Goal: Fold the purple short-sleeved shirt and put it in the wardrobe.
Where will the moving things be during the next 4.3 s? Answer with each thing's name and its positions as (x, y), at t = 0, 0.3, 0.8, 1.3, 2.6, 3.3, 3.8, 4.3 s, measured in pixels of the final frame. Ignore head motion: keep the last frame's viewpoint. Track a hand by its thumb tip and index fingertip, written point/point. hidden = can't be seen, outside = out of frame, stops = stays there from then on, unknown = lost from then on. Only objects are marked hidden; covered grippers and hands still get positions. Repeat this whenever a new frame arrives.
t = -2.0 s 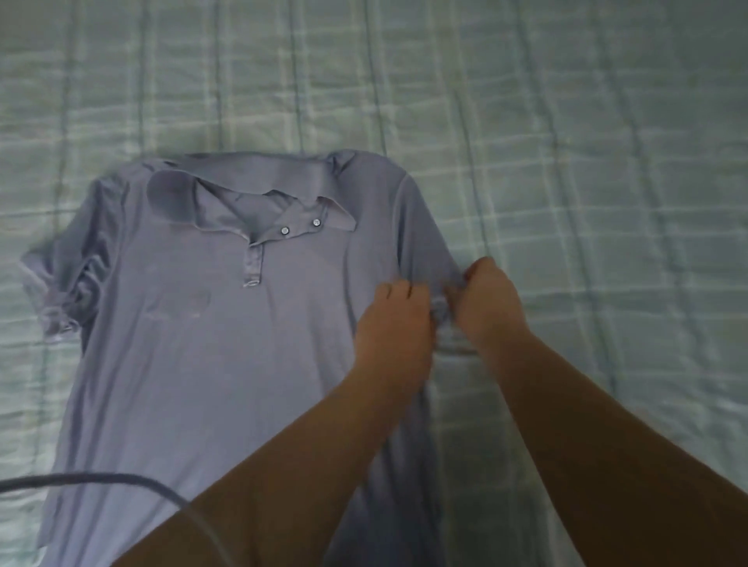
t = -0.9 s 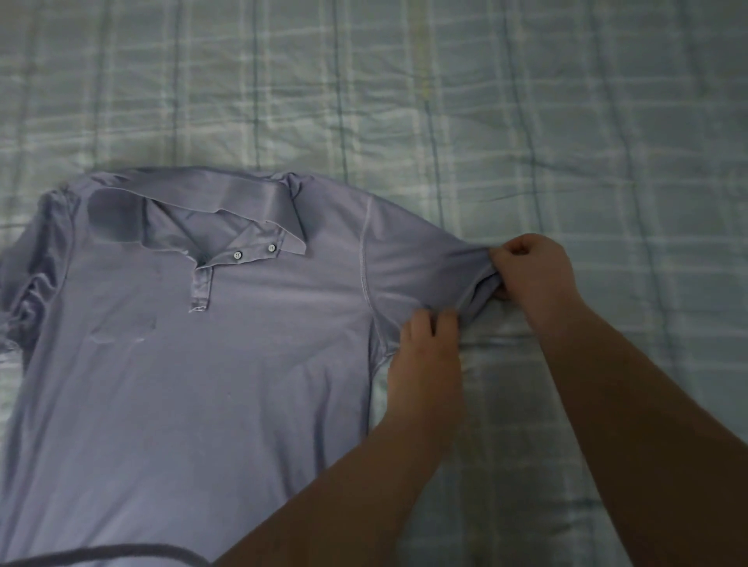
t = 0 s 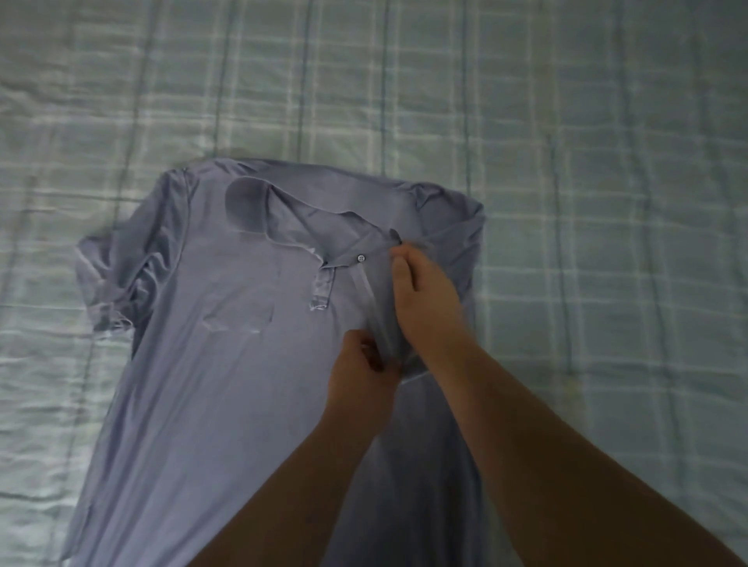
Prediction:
purple short-sleeved shirt: (286, 380) (280, 377) (249, 354) (218, 349) (179, 344) (260, 370) (267, 428) (278, 471)
left hand: (395, 358)/(384, 348) (377, 370)/(369, 358) (126, 315)/(117, 305) (100, 321)/(96, 319) (55, 327)/(56, 329) (165, 362)/(179, 338) (157, 496)/(189, 453) outside
right hand: (400, 260)/(391, 260) (398, 280)/(393, 254) (169, 237)/(154, 221) (121, 250)/(111, 252) (50, 215)/(41, 218) (246, 238)/(215, 234) (290, 407)/(267, 396) outside

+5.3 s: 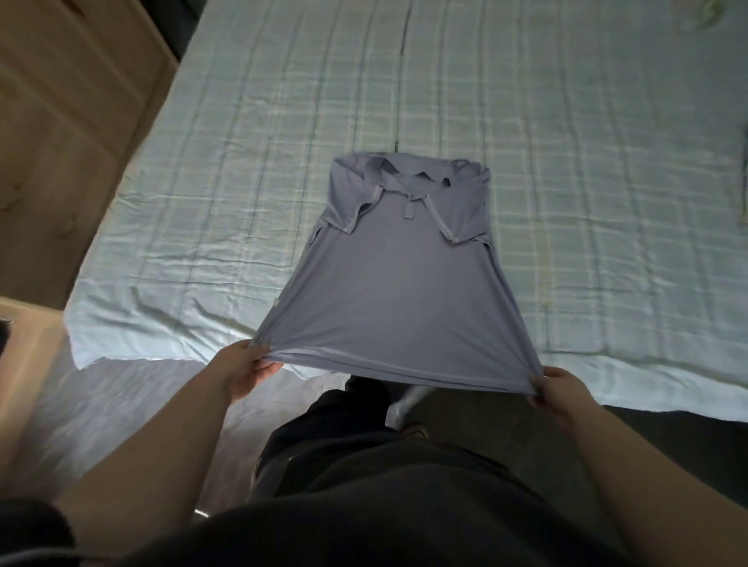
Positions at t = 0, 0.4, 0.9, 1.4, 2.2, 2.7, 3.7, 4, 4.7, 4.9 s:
purple short-sleeved shirt: (403, 281) (399, 257) (403, 199) (404, 190) (407, 193) (406, 200) (410, 199) (408, 202) (408, 194) (393, 186)
left hand: (270, 349)/(275, 349) (276, 317)/(284, 311) (299, 199)/(302, 194) (318, 140)/(322, 140) (389, 169)/(388, 164) (392, 182)/(387, 165) (467, 239)/(465, 230) (496, 259)/(473, 248) (469, 231)/(470, 225) (429, 223)/(429, 214)
right hand: (531, 380)/(530, 373) (517, 347)/(516, 341) (515, 213)/(515, 203) (501, 150)/(507, 159) (413, 172)/(410, 165) (409, 184)/(407, 171) (500, 182)/(508, 175) (479, 172)/(495, 171) (483, 156)/(488, 155) (462, 133)/(466, 134)

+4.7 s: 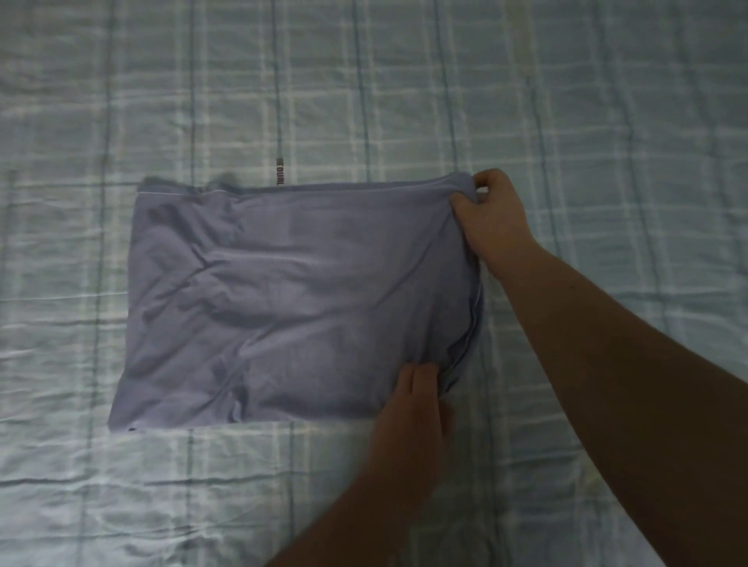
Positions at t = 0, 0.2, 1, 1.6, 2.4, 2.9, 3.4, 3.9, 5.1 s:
purple short-sleeved shirt: (304, 304) (261, 308) (185, 310) (197, 308) (212, 293) (215, 300) (250, 368) (195, 358) (246, 312)
left hand: (442, 403)/(441, 372) (348, 415)/(347, 383) (111, 408)/(102, 401) (114, 400)/(119, 392) (163, 432)/(167, 359) (128, 416)/(176, 371) (169, 540)/(209, 477) (89, 464)/(109, 450) (217, 331)/(202, 287)
right hand: (457, 191)/(467, 186) (405, 159)/(416, 161) (121, 197)/(117, 180) (128, 225)/(108, 199) (249, 429)/(247, 369) (270, 416)/(256, 378) (329, 507)/(300, 467) (300, 415)/(288, 402) (254, 329)/(263, 279)

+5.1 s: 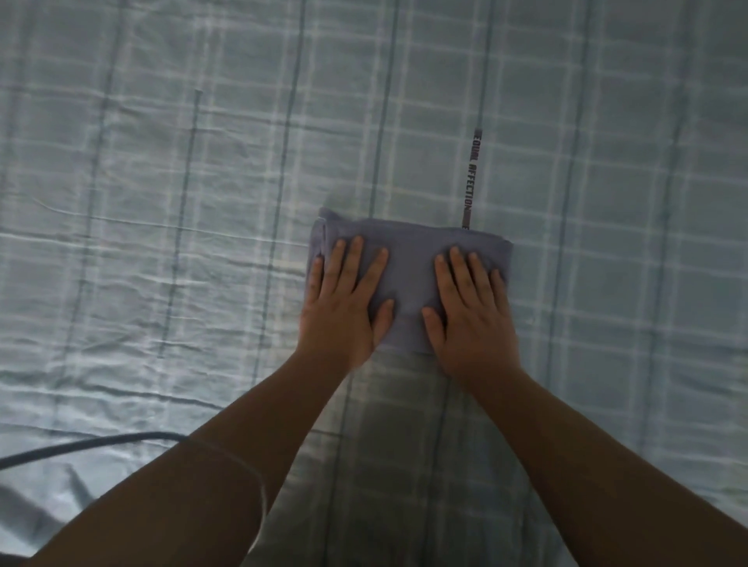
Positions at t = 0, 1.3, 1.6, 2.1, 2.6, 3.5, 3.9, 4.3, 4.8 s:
purple short-sleeved shirt: (409, 286) (462, 440) hidden hidden hidden hidden hidden hidden hidden
left hand: (388, 303)/(377, 255) outside/(229, 533) unknown
right hand: (428, 309)/(444, 260) outside unknown

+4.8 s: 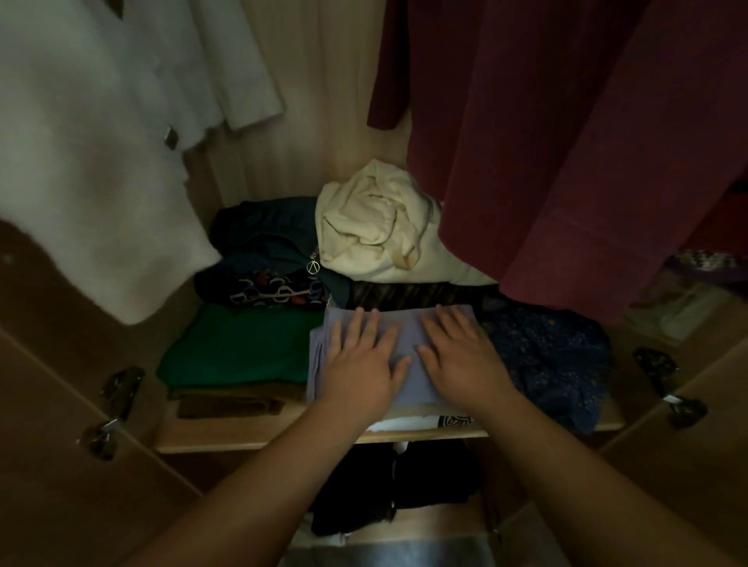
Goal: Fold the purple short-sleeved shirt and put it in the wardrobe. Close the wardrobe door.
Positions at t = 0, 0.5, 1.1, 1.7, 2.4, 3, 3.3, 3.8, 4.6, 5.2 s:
purple short-sleeved shirt: (397, 357) (403, 357) (376, 342) stops
light wooden wardrobe door: (701, 479) (701, 479) (701, 479) hidden outside (705, 297) (724, 264) (736, 261) stops
light wooden wardrobe door: (47, 468) (47, 468) (47, 468) (47, 468) (47, 468) (47, 468) (47, 468) (47, 468) outside (205, 309)
left hand: (408, 354)/(396, 317) (404, 357)/(395, 323) outside unknown
right hand: (422, 343)/(426, 314) (436, 352)/(442, 331) outside unknown

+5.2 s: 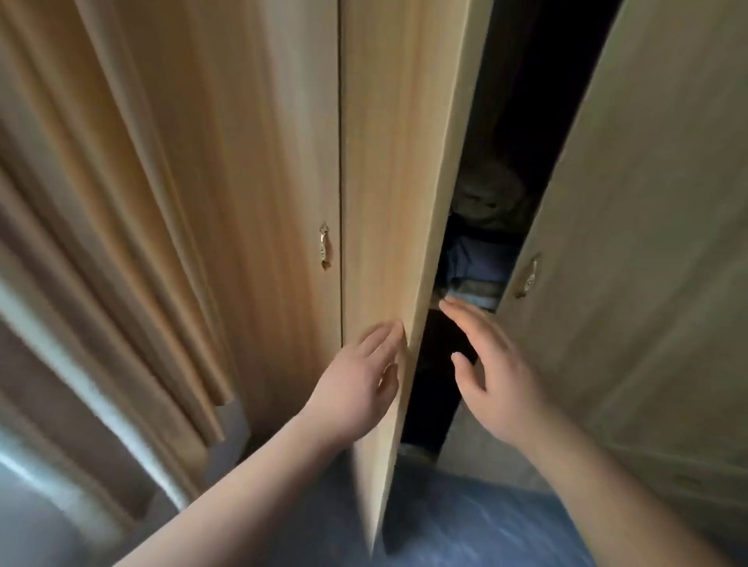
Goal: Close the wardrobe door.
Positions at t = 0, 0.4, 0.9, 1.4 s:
light wooden wardrobe door: (397, 216) (421, 200) (381, 183) (366, 182)
left hand: (391, 369)/(401, 321) (487, 316)/(501, 271) (496, 288)/(501, 251) (493, 282)/(497, 248)
right hand: (454, 353)/(443, 300) (551, 288)/(531, 253) (553, 260)/(539, 216) (545, 248)/(537, 209)

